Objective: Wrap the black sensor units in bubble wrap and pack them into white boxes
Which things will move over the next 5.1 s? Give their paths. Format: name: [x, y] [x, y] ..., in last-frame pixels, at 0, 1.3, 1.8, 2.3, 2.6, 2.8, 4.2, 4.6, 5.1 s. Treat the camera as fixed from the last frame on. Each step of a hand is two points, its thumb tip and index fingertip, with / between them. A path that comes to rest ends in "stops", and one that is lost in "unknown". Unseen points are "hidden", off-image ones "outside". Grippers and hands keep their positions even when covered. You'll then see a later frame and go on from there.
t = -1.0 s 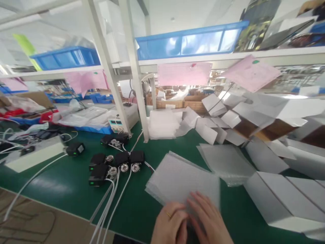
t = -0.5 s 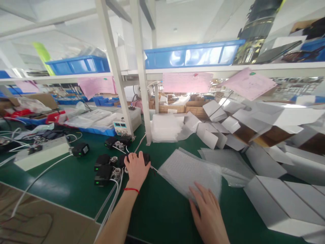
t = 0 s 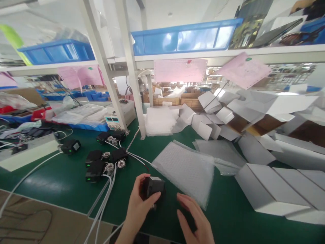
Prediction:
black sensor unit with metal valve and white cable: [154, 189] [177, 207] [192, 208] [193, 213] [189, 210] [188, 209] [180, 226] [166, 221] [158, 208]
left hand: [154, 191]/[149, 177] [171, 222]/[166, 189] [177, 219]/[172, 196] [183, 229]/[176, 197] [178, 221]/[173, 195] [177, 220]/[171, 195] outside/[176, 198] [168, 221]/[161, 197] [159, 202]/[151, 190]
right hand: [182, 210]/[177, 199] [179, 225]/[186, 192] [200, 203]/[184, 202] [198, 209]/[183, 198] [198, 205]/[179, 197] [198, 205]/[178, 198] outside/[182, 200] [200, 214]/[186, 204] [176, 243]/outside

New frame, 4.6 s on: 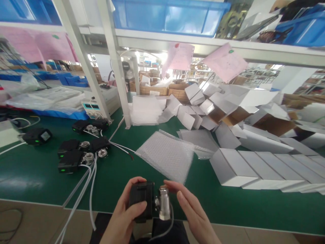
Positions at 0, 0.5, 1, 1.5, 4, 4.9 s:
black sensor unit with metal valve and white cable: [146, 201] [139, 192] [132, 197] [136, 192] [137, 190] [144, 182]
clear bubble wrap bag: [166, 155] [166, 155] [166, 155] [166, 155] [155, 193] [159, 185]
left hand: [147, 201]/[142, 182] [139, 185]/[132, 176] [140, 199]/[131, 183] [135, 189]/[128, 178] [127, 208]/[144, 203] unknown
right hand: [176, 192]/[166, 185] [154, 219]/[152, 227] [158, 233]/[163, 237] [160, 213]/[153, 219] [148, 192]/[147, 179] [163, 191]/[161, 202]

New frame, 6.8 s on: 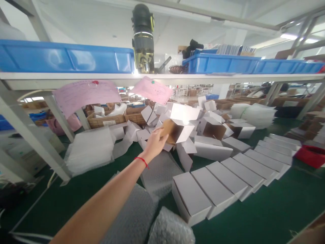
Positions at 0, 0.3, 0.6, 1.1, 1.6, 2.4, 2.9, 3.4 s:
white cardboard box: [179, 125] [126, 177] hidden outside outside outside outside outside
left hand: [166, 135]/[166, 130] [109, 147]/[119, 145] outside outside outside outside outside unknown

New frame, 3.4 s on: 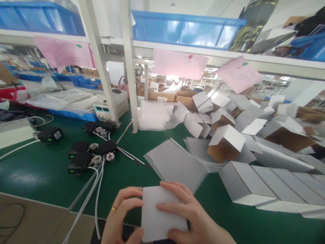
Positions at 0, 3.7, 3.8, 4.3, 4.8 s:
black sensor unit with metal valve and white cable: [108, 149] [108, 149] [108, 149] [109, 149] [145, 189]
clear bubble wrap bag: [175, 165] [175, 175] [175, 177] [180, 174] [180, 174]
stack of bubble wrap bags: [175, 165] [174, 171] [175, 172] [180, 174] [180, 174]
white cardboard box: [164, 213] [222, 182] stops
right hand: [166, 239]/[156, 208] [175, 185]/[163, 176] [172, 202]/[159, 189] [162, 195]/[150, 189] [163, 205]/[155, 197]

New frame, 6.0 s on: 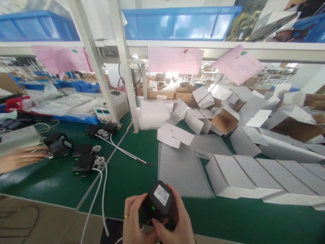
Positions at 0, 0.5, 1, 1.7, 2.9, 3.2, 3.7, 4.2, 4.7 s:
black sensor unit with metal valve and white cable: [160, 201] [158, 219] [159, 206] [170, 204] [155, 206] [153, 203] [151, 208] [145, 207] [147, 207]
left hand: [157, 210]/[145, 194] [162, 231]/[156, 198] [158, 228]/[152, 188] [162, 213]/[159, 191] [154, 194]/[157, 190] [147, 191]/[152, 190] [154, 222]/[145, 188] [148, 218]/[143, 190] [142, 215]/[146, 191]
right hand: [156, 222]/[165, 186] [168, 238]/[157, 198] [160, 230]/[162, 188] [179, 196]/[155, 202] [168, 219]/[171, 186] [168, 206]/[166, 201] [180, 230]/[183, 234] [170, 224]/[168, 242] [171, 230]/[175, 240]

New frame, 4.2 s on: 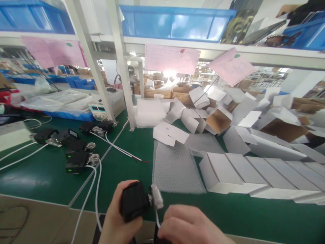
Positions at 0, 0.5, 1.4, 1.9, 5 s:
black sensor unit with metal valve and white cable: [138, 201] [140, 201] [146, 216] [188, 203] [155, 184]
clear bubble wrap bag: [176, 167] [176, 167] [176, 167] [176, 167] [176, 192]
left hand: [141, 211]/[137, 186] [136, 209]/[140, 187] [146, 218]/[148, 196] [158, 194]/[170, 176] unknown
right hand: [161, 216]/[159, 232] [163, 223]/[166, 232] [165, 204]/[175, 216] [205, 212]/[194, 201] [174, 205]/[166, 203]

